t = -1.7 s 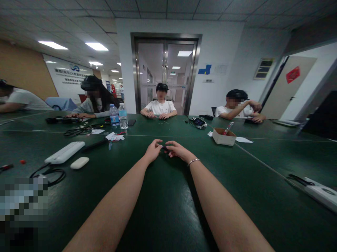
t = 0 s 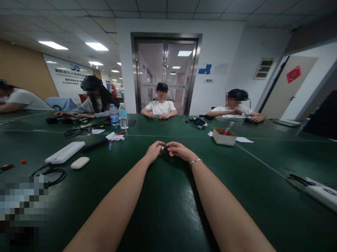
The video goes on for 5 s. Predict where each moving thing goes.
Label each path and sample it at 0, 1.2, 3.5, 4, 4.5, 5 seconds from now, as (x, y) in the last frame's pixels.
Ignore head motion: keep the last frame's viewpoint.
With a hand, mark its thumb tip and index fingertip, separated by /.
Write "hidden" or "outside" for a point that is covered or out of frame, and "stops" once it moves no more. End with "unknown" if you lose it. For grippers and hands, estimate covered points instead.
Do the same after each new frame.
left hand: (161, 146)/(165, 145) (169, 149)/(166, 150) (168, 149)/(169, 148) (168, 150)/(169, 147) (164, 146)/(165, 147) (160, 144)/(161, 143)

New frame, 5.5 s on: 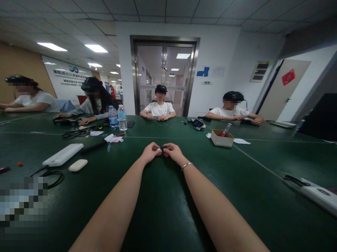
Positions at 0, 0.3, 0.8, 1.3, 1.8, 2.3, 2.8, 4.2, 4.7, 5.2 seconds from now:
left hand: (162, 151)/(159, 149) (161, 150)/(159, 149) (161, 149)/(159, 150) (160, 148)/(159, 149) (160, 147)/(159, 149) (159, 146)/(158, 150) stops

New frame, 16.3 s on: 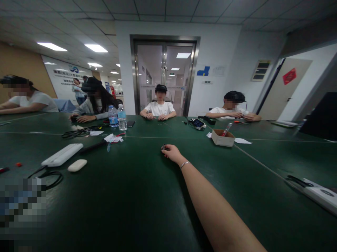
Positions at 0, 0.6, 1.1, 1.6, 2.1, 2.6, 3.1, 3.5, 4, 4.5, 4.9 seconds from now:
right hand: (162, 151)/(161, 149) (163, 150)/(162, 148) (163, 152)/(162, 149) (166, 150)/(165, 145) stops

